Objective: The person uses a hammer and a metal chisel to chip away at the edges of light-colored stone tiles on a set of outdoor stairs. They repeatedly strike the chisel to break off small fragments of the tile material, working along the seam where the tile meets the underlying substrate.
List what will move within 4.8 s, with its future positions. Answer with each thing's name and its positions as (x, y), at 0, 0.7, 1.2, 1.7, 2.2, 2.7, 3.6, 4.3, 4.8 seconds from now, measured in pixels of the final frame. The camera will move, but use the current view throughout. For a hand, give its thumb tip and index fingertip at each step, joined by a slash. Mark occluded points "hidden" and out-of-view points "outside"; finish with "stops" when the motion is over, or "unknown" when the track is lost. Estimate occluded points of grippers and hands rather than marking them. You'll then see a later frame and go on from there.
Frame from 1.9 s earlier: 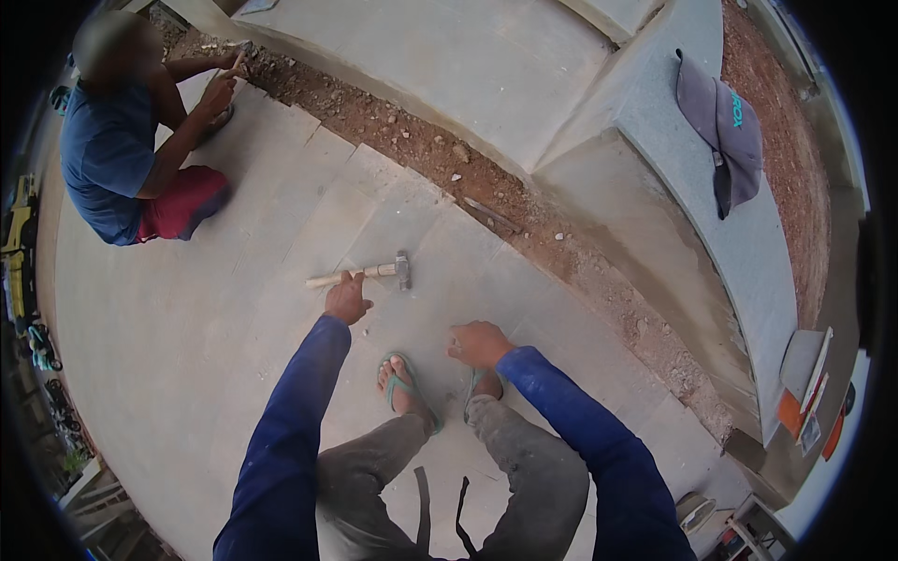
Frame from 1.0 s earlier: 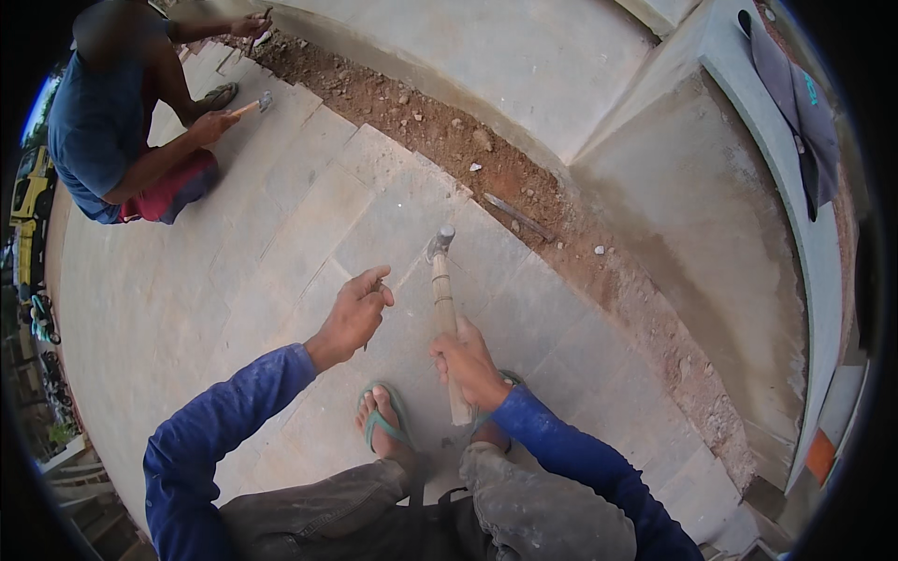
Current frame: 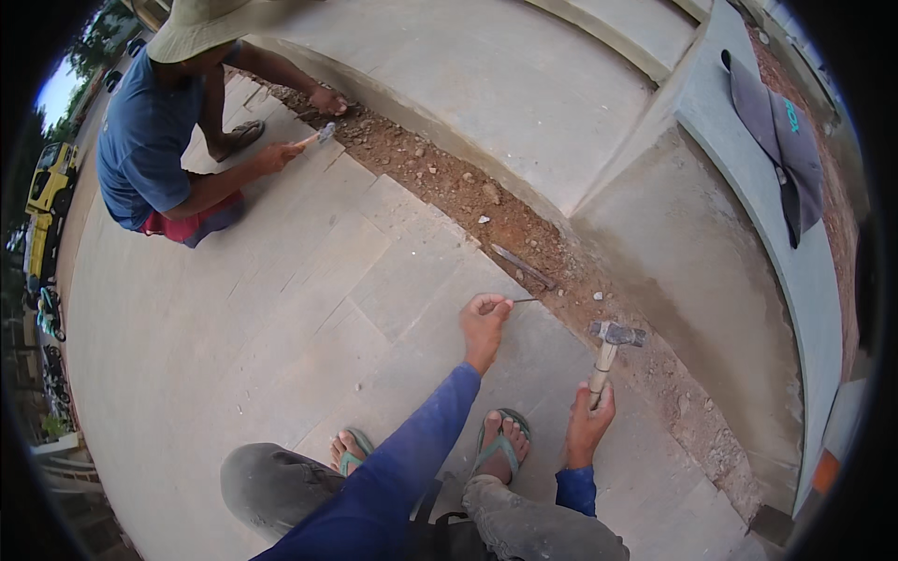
wooden-handled hammer: (603, 365) (634, 373) (595, 340) (615, 351) (633, 371) (606, 353) (550, 341) (493, 327) (494, 328)
thin metal chisel: (514, 302) (583, 312) (570, 331) (593, 314) (540, 306) (475, 295) (460, 302) (460, 309) (464, 308)
left hand: (510, 300)/(503, 299) (568, 317)/(573, 296) (564, 323)/(566, 298) (577, 321)/(583, 304) (582, 312)/(580, 304) (485, 287)/(486, 289) (461, 299)/(460, 294) (465, 308)/(462, 304) (468, 307)/(464, 308)
right hand: (580, 387)/(585, 384) (620, 386)/(625, 380) (585, 354)/(608, 337) (605, 365)/(626, 347) (623, 380)/(643, 372) (593, 360)/(615, 344) (541, 366)/(556, 335) (500, 346)/(497, 305) (503, 349)/(498, 306)

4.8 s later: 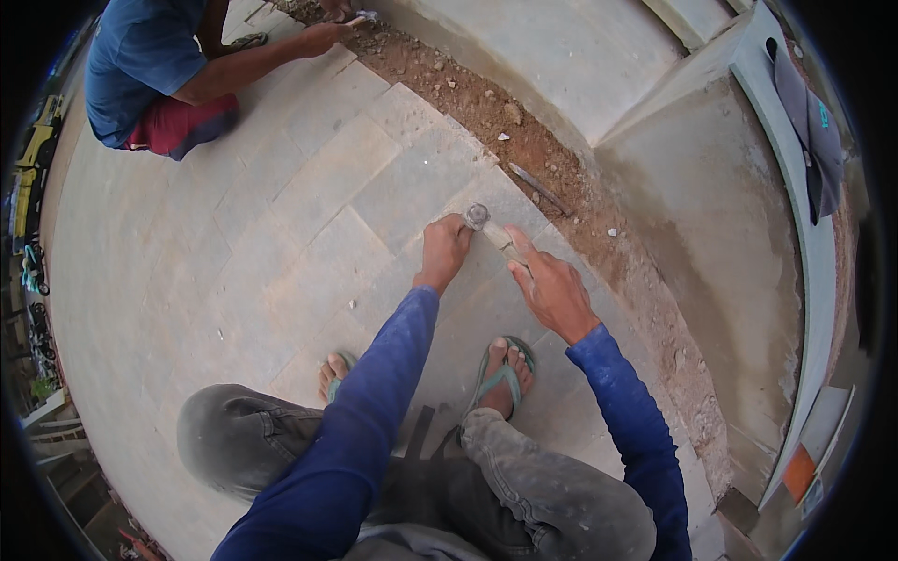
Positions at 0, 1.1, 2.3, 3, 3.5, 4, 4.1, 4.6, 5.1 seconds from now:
wooden-handled hammer: (505, 245) (513, 243) (572, 320) (511, 307) (517, 309) (526, 301) (529, 295) (528, 202) (519, 193)
thin metal chisel: (467, 227) (473, 223) (496, 259) hidden hidden hidden hidden (454, 213) (464, 220)
left hand: (471, 226)/(467, 227) (474, 228)/(470, 224) (499, 261)/(502, 253) (495, 271)/(501, 262) (495, 271)/(498, 262) (497, 267)/(502, 259) (497, 266)/(502, 259) (466, 218)/(461, 210) (468, 230)/(459, 209)
right hand: (512, 270)/(513, 222) (516, 267)/(520, 219) (565, 336)/(582, 310) (510, 337)/(525, 293) (518, 335)/(529, 292) (527, 328)/(536, 287) (529, 324)/(542, 283) (530, 220)/(542, 188) (520, 212)/(526, 178)

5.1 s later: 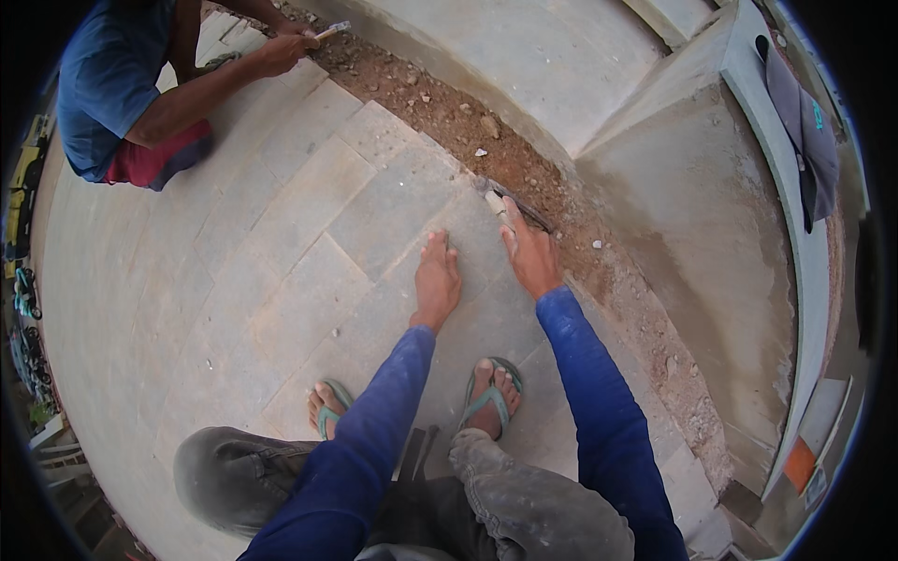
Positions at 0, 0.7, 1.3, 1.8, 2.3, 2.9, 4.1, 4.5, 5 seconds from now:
wooden-handled hammer: (501, 212) (497, 207) (502, 204) (540, 240) (542, 256) (544, 256) (541, 227) (561, 279) (534, 302)
thin metal chisel: (446, 241) (449, 238) (449, 239) (484, 280) (485, 282) (486, 284) (458, 240) (419, 218) (423, 226)
left hand: (451, 251)/(441, 229) (453, 248)/(442, 226) (452, 250)/(441, 229) (480, 289)/(471, 261) (481, 293)/(474, 265) (480, 294)/(474, 267) (463, 246)/(458, 241) (419, 214)/(416, 215) (427, 222)/(424, 222)
right hand: (503, 231)/(507, 195) (501, 230)/(504, 193) (507, 225)/(510, 191) (540, 262)/(551, 225) (543, 276)/(551, 241) (544, 276)/(554, 242) (539, 244)/(552, 211) (556, 298)/(566, 279) (529, 316)/(539, 296)

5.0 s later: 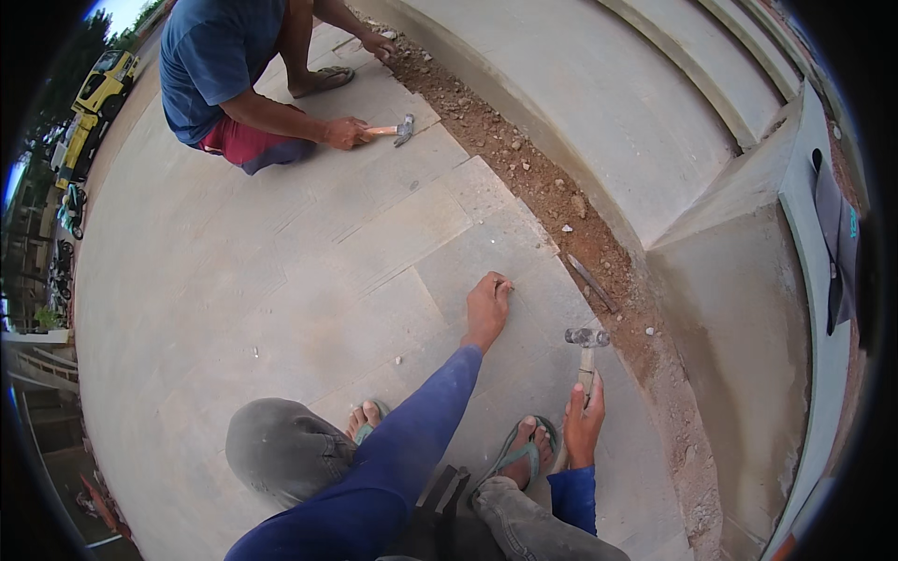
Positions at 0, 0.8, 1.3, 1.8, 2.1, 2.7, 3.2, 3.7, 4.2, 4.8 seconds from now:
wooden-handled hammer: (585, 373) (523, 336) (512, 317) (517, 347) (633, 389) (659, 442) (563, 420) (648, 425) (591, 405) (584, 375)
thin metal chisel: (502, 285) hidden hidden (492, 282) (526, 264) (624, 357) (510, 310) (521, 317) stops
left hand: (507, 282)/(504, 282) (509, 306)/(513, 292) (496, 283)/(497, 275) (490, 277)/(488, 276) (534, 264)/(530, 265) (639, 358)/(635, 354) (513, 306)/(510, 308) (528, 315)/(524, 317) (530, 321)/(527, 321) (534, 323)/(527, 323)
right hand: (579, 385)/(590, 369) (520, 352)/(531, 319) (506, 339)/(527, 315) (507, 365)/(526, 356) (629, 395)/(628, 388) (658, 447)/(657, 440) (563, 421)/(553, 421) (649, 423)/(643, 421) (585, 409)/(592, 400) (573, 386)/(589, 367)

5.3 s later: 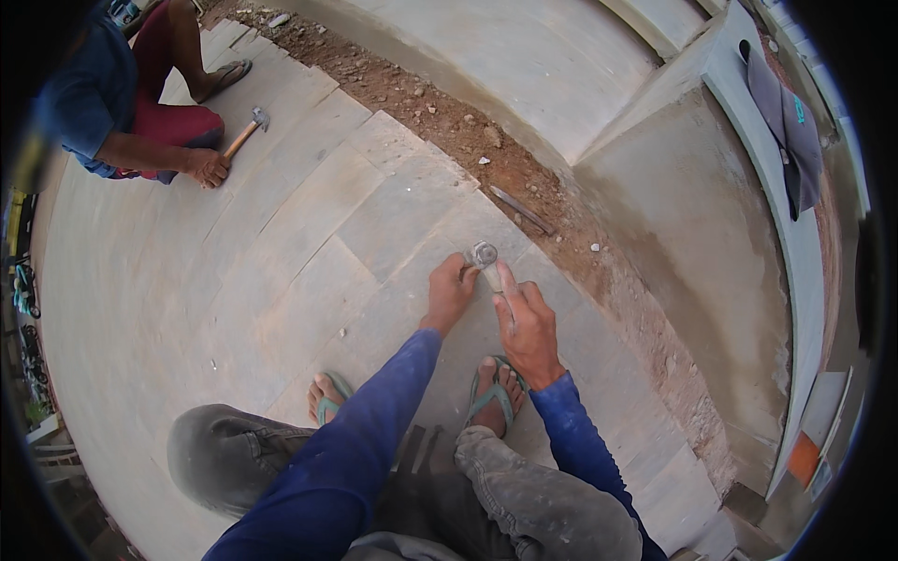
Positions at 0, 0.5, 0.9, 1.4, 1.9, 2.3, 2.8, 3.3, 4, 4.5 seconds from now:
wooden-handled hammer: (495, 283) (469, 276) (509, 303) (544, 375) (554, 387) (557, 391) (561, 375) (558, 363) (559, 303) (504, 253)
thin metal chisel: (470, 266) (470, 268) (470, 270) (484, 293) (481, 282) (486, 291) (498, 249) (500, 240) (484, 237) (480, 239)
left hand: (476, 268)/(469, 267) (455, 265)/(456, 263) (468, 274)/(465, 271) (495, 268)/(486, 255) (485, 241)/(484, 237) (482, 291)/(485, 288) (490, 254)/(491, 252) (495, 254)/(485, 252) (466, 254)/(463, 252) (466, 252)/(463, 251)
right hand: (497, 304)/(502, 264) (473, 298)/(474, 261) (502, 332)/(512, 303) (546, 375)/(548, 365) (550, 392)/(559, 378) (555, 397)/(562, 384) (558, 380)/(569, 364) (552, 371)/(559, 360) (553, 314)/(566, 290) (508, 275)/(511, 242)

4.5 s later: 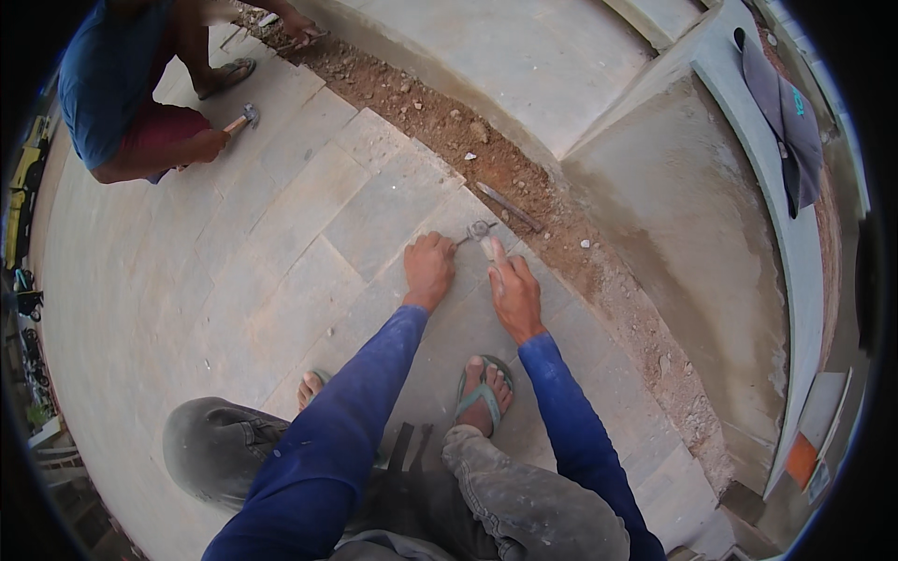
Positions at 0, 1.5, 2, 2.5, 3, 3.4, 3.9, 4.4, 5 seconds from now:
wooden-handled hammer: (490, 251) (504, 239) (498, 256) (513, 247) (543, 339) (549, 355) (555, 356) (562, 342) (551, 288)
thin metal chisel: (467, 237) (475, 238) (468, 241) (474, 235) (422, 208) (445, 199) (504, 244) (515, 245) (516, 251)
left hand: (453, 250)/(450, 249) (458, 248)/(454, 249) (456, 251)/(453, 254) (459, 246)/(456, 244) (421, 209)/(418, 205) (447, 192)/(448, 194) (505, 242)/(509, 239) (514, 249)/(518, 245) (510, 257)/(513, 252)
right hand: (494, 274)/(497, 240) (503, 262)/(505, 227) (496, 276)/(498, 242) (512, 261)/(520, 227) (530, 348)/(540, 336) (538, 362)/(546, 351) (543, 364)/(554, 352) (554, 353)/(568, 336) (542, 300)/(561, 264)

